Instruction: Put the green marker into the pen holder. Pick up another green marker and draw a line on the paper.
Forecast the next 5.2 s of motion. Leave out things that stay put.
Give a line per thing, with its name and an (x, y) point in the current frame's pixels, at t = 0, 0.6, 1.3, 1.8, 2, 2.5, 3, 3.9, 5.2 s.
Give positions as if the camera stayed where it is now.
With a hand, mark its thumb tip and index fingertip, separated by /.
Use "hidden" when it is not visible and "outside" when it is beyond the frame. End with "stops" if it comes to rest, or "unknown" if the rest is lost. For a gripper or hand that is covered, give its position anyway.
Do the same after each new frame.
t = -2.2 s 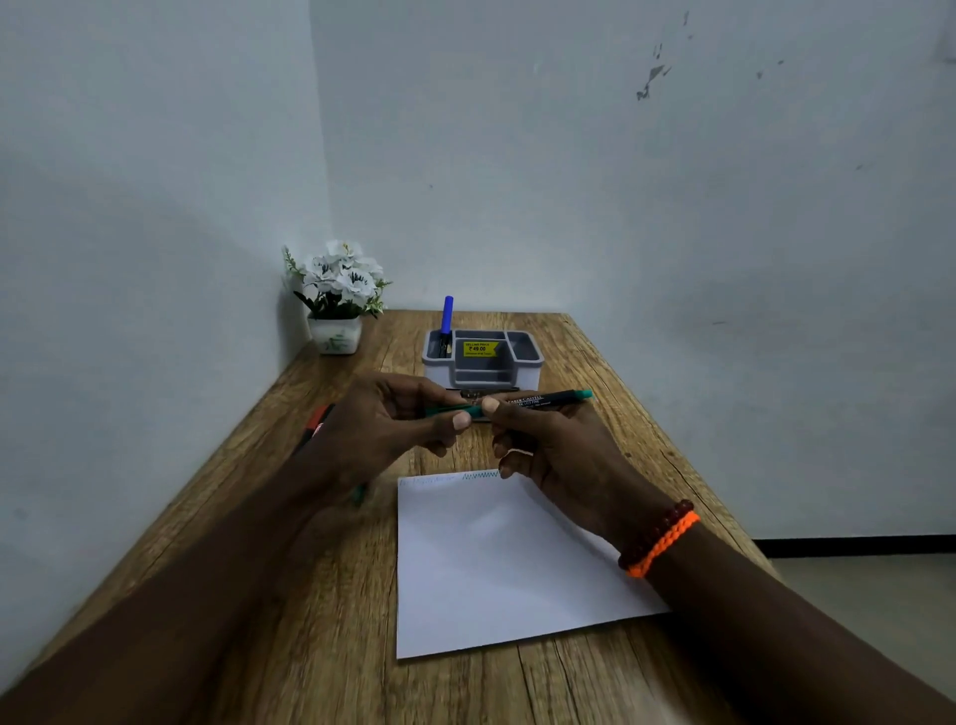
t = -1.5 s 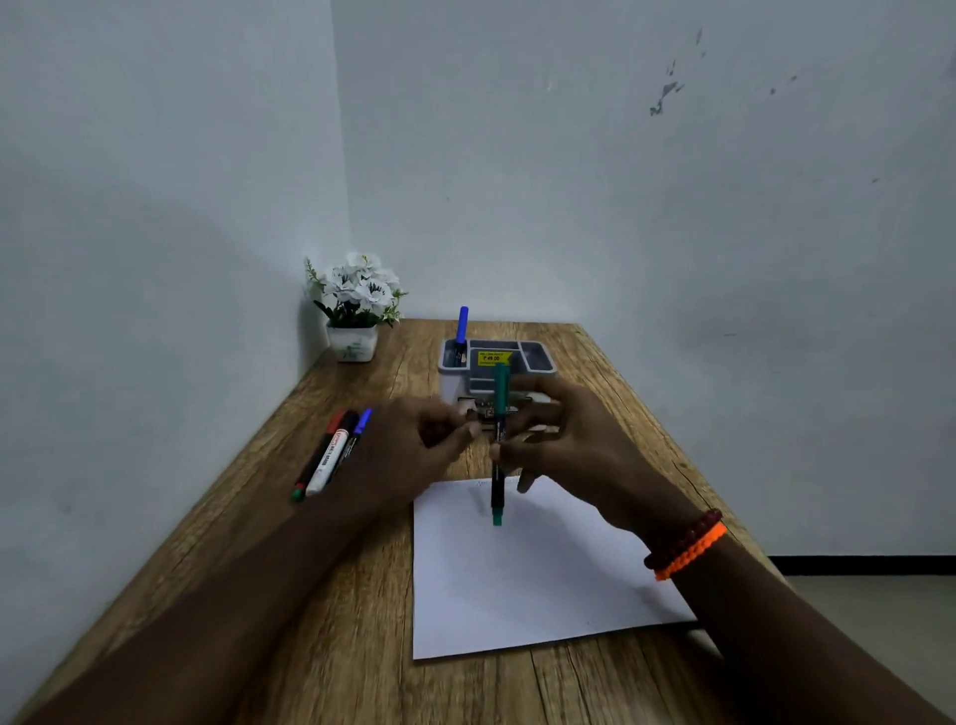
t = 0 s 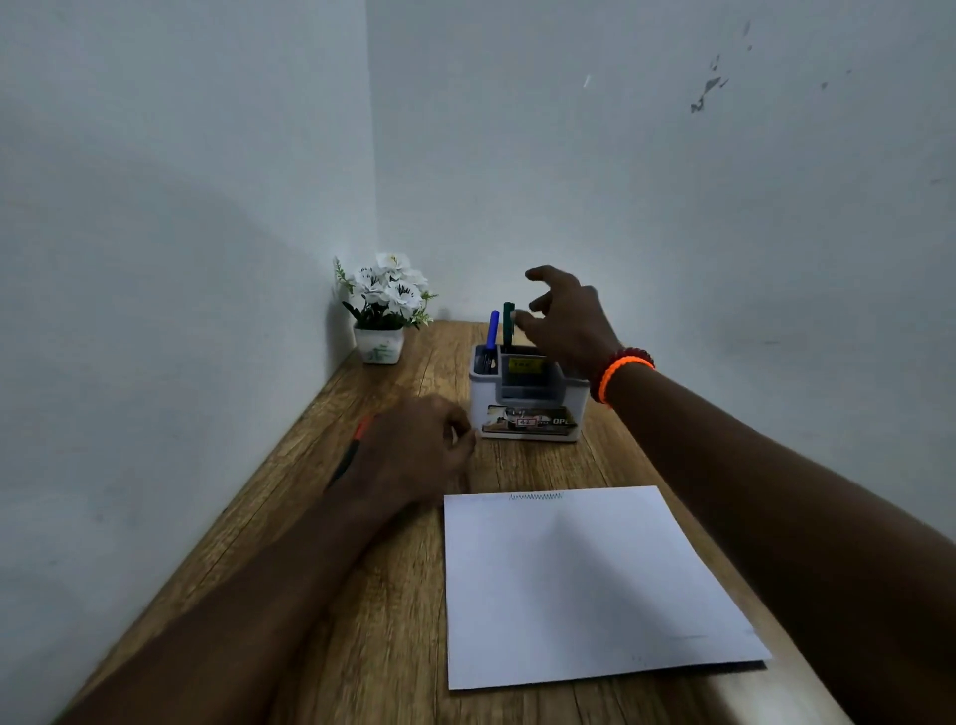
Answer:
green marker: hidden (408, 487) (431, 456) (461, 433) (544, 459) (545, 448) (543, 450) (646, 455) (623, 454)
left hand: (478, 427)/(470, 424) (434, 422)/(426, 417) (448, 436)/(433, 426) (461, 378)/(472, 391) (507, 407)/(521, 403) (518, 404)/(521, 417) (498, 399)/(506, 405) (560, 513)/(550, 485) (567, 522)/(558, 485)
right hand: (516, 316)/(530, 276) (503, 501)/(516, 501) (496, 505)/(505, 500) (519, 431)/(518, 445) (532, 411)/(508, 422) (536, 420)/(523, 447) (525, 425)/(521, 426) (593, 427)/(581, 456) (573, 477)/(583, 486)

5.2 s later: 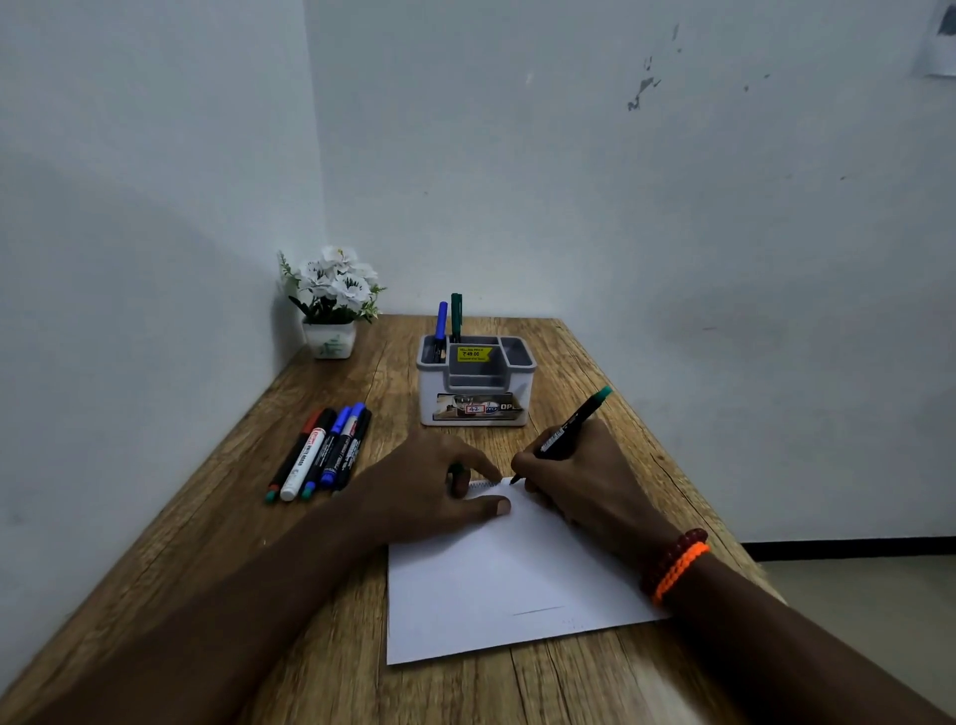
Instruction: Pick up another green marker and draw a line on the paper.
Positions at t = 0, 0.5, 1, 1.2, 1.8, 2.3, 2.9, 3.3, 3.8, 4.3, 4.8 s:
green marker: (563, 433) (564, 432) (566, 430) (566, 430) (571, 430) (573, 429) (578, 428) (580, 429) (582, 427) stops
left hand: (511, 499)/(504, 467) (511, 498)/(504, 468) (511, 497)/(504, 467) (510, 498)/(503, 468) (510, 498)/(510, 465) (513, 501)/(509, 469) (521, 518)/(513, 470) stops
right hand: (518, 458)/(527, 466) (516, 455)/(525, 463) (520, 452)/(529, 460) (519, 452)/(530, 460) (521, 449)/(535, 454) (525, 448)/(537, 462) (527, 447)/(539, 461) (529, 446)/(542, 457) (532, 444)/(544, 456) (535, 444)/(549, 457) (538, 443)/(553, 456)

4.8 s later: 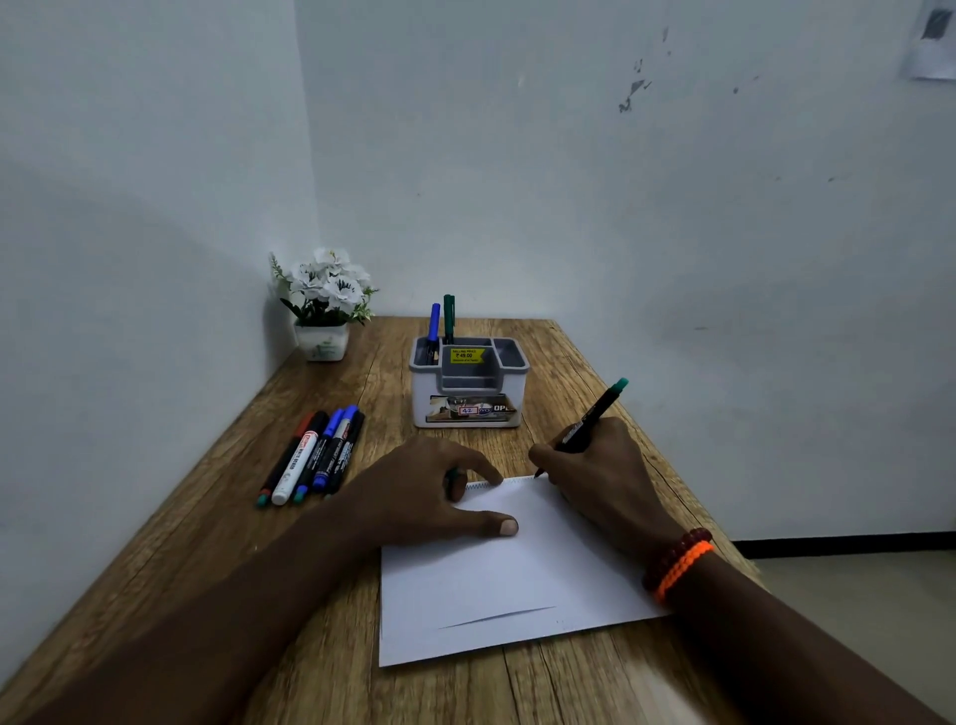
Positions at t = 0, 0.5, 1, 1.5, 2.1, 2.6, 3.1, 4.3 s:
green marker: (583, 426) (585, 425) (588, 425) (591, 425) (595, 426) (598, 426) (601, 425) (609, 422)
right hand: (531, 444)/(546, 457) (535, 444)/(546, 457) (538, 444)/(551, 456) (539, 443)/(553, 455) (543, 441)/(560, 455) (546, 442)/(563, 457) (550, 442)/(567, 455) (559, 439)/(573, 452)

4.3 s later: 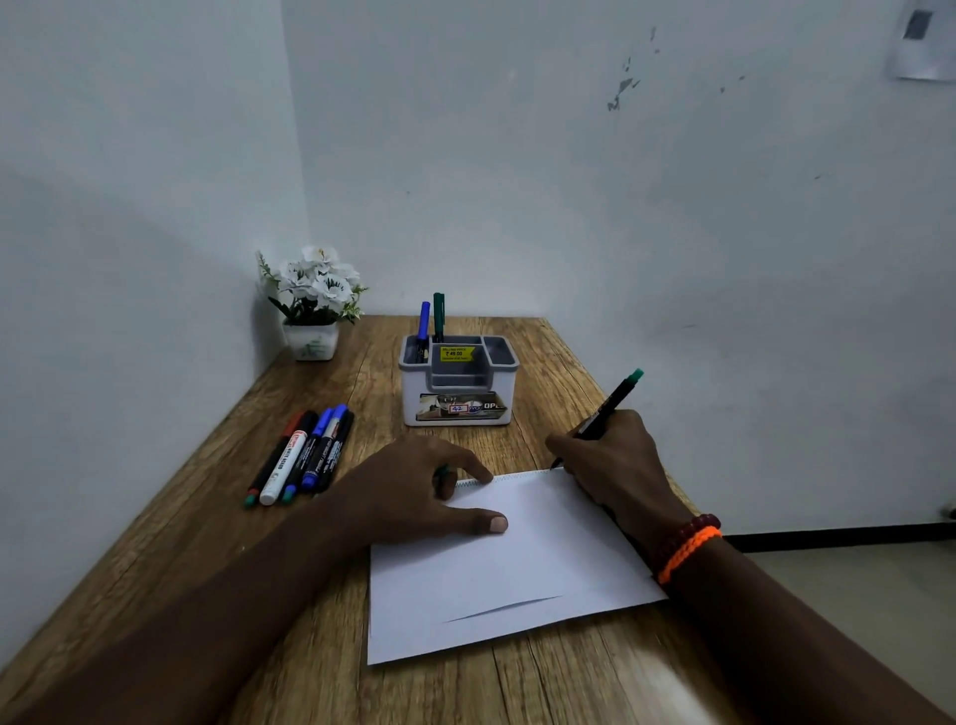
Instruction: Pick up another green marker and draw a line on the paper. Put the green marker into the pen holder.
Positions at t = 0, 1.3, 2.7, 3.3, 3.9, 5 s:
green marker: (597, 419) (549, 412) (530, 423) (525, 424) (481, 452) (493, 305)
left hand: (503, 518)/(494, 469) (447, 410)/(451, 401) (470, 431)/(471, 420) (464, 435)/(466, 423) (453, 403)/(439, 365) (452, 427)/(437, 456)
right hand: (548, 436)/(562, 449) (547, 408)/(532, 414) (512, 427)/(497, 419) (504, 429)/(489, 423) (477, 458)/(481, 468) (486, 303)/(493, 261)

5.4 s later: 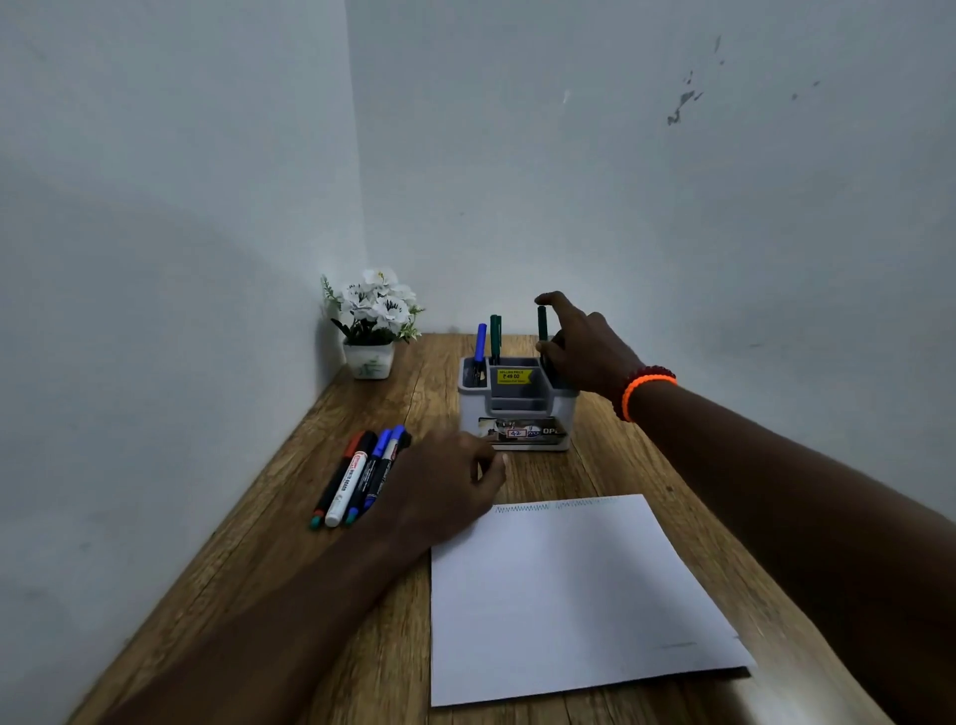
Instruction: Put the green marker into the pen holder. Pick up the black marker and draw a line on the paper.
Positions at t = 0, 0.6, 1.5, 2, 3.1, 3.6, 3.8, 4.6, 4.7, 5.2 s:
black marker with green end: (393, 465) (393, 465) (418, 459) (525, 475) (526, 495) (522, 458) (534, 473) (488, 474) stops
left hand: (508, 449)/(496, 475) (393, 428)/(393, 424) (430, 410)/(418, 403) (496, 421)/(492, 428) (424, 393)/(438, 419) (445, 501)/(436, 491) (441, 509)/(434, 496) (432, 509)/(433, 496) stops
right hand: (538, 349)/(538, 301) (484, 495)/(488, 499) (494, 479)/(499, 482) (510, 441)/(492, 432) (500, 460)/(497, 440) (484, 469)/(479, 460) (489, 456)/(479, 479) (444, 495)/(460, 493) (445, 497)/(461, 498) (441, 501)/(454, 506)

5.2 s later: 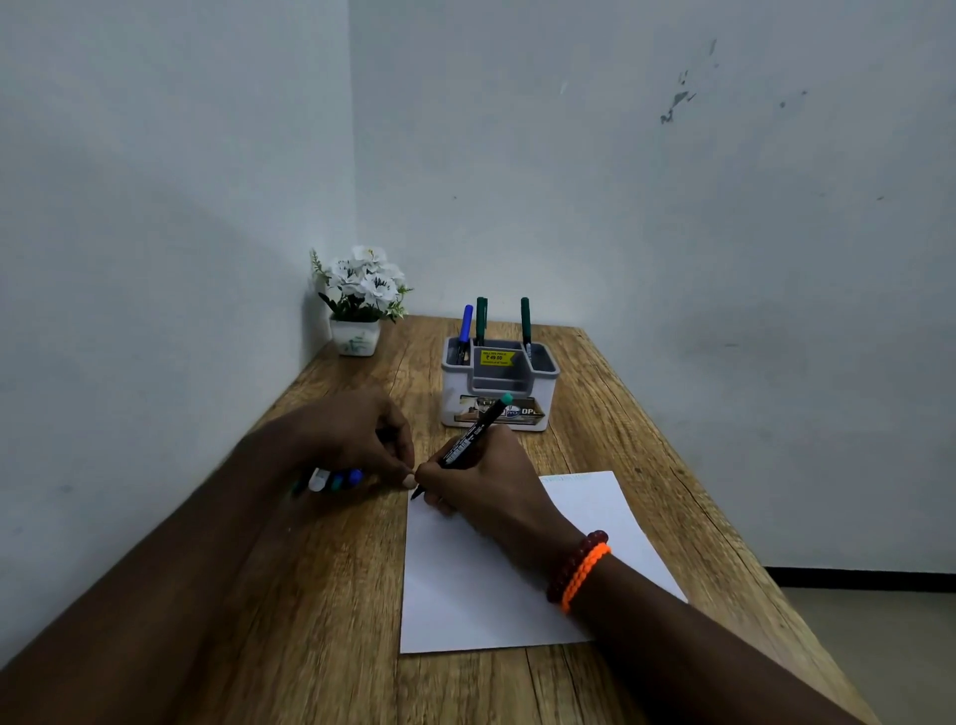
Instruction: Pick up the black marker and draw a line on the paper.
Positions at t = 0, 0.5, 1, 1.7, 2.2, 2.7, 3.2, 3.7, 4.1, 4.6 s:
black marker with green end: (463, 445) (465, 445) (468, 444) (473, 445) (477, 444) (480, 443) (485, 441) (488, 441) stops
left hand: (407, 476)/(412, 467) (409, 478)/(412, 466) (411, 477)/(412, 465) (415, 479)/(412, 466) (414, 480)/(411, 467) (414, 481)/(409, 468) (415, 481)/(415, 467) (416, 484)/(421, 466) (417, 481)/(433, 464) (412, 477)/(438, 478)
right hand: (420, 470)/(432, 476) (420, 470)/(443, 460) (424, 470)/(447, 463) (422, 469)/(449, 460) (430, 466)/(453, 465) (431, 462)/(460, 449) (437, 460)/(459, 457) (440, 458)/(463, 451) (440, 455)/(467, 448) (450, 459)/(468, 451)

